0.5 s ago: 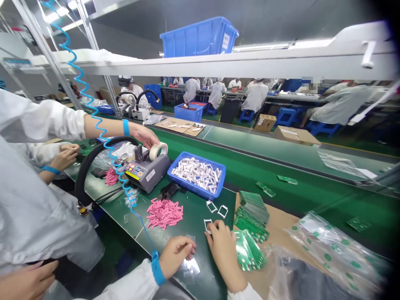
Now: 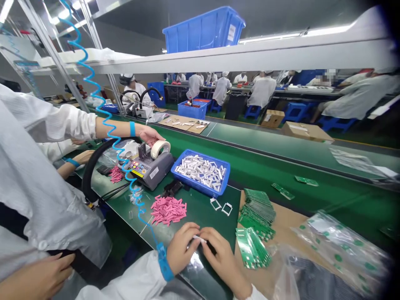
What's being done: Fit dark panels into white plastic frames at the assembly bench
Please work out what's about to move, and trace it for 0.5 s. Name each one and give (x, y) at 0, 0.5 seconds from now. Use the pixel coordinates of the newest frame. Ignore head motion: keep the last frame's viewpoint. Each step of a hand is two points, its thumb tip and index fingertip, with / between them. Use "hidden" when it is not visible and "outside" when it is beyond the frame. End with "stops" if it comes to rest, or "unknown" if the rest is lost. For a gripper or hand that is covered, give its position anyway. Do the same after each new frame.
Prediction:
left hand: (200, 238)/(204, 237) (202, 241)/(200, 250)

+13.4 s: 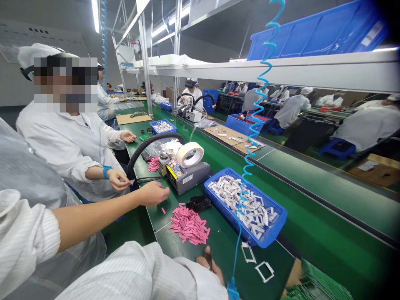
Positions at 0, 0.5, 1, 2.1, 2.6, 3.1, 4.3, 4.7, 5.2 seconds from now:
dark glass panel: (208, 257) (208, 258) (225, 264) outside outside outside hidden outside outside
left hand: (164, 171)/(173, 173) (173, 173)/(177, 177) outside outside outside outside outside outside outside
right hand: (212, 260)/(192, 257) (213, 258)/(199, 253) (230, 272)/(210, 268) outside outside outside outside outside outside

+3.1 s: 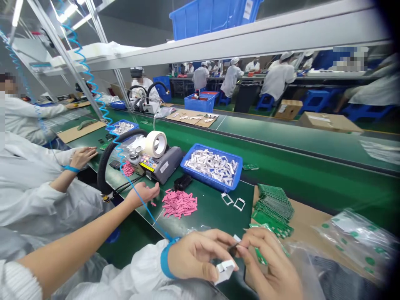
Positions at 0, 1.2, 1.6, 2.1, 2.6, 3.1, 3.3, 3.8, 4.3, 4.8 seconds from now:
white plastic frame: (224, 271) (211, 256) (211, 251) (212, 265) (227, 286) (228, 288) (227, 286) (216, 266) (194, 231) (206, 271)
dark glass panel: (233, 249) hidden (239, 246) (231, 256) (236, 255) (232, 257) (231, 258) (224, 245) (205, 224) (226, 258)
left hand: (219, 277)/(237, 264) (206, 256)/(222, 253) (206, 244)/(227, 249) (207, 264)/(230, 268) (218, 298)/(239, 281) outside/(240, 280) outside/(239, 279) (212, 274)/(228, 262) (186, 231)/(203, 226) (209, 268)/(221, 275)
right hand: (243, 243)/(241, 248) (222, 246)/(216, 232) (241, 257)/(243, 234) (246, 274)/(239, 241) (247, 251)/(247, 257) (242, 250)/(242, 255) (239, 248)/(239, 255) (232, 247)/(232, 253) (206, 237)/(205, 239) (229, 266)/(231, 239)

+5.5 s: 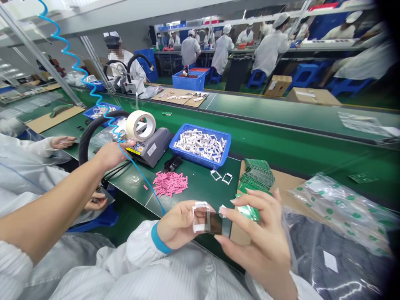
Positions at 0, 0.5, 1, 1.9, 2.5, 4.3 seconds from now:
white plastic frame: (201, 217) (200, 236) (206, 254) (204, 215) (194, 207) hidden
dark glass panel: (214, 223) (211, 235) (207, 253) (204, 215) (194, 207) hidden
left hand: (194, 214)/(214, 211) (208, 223)/(215, 242) (215, 247)/(231, 278) (199, 211)/(213, 212) (188, 206)/(202, 200) (111, 146)/(123, 157)
right hand: (221, 224)/(222, 212) (220, 238)/(210, 224) (215, 248)/(204, 242) (228, 213)/(228, 206) (223, 207)/(224, 204) unknown

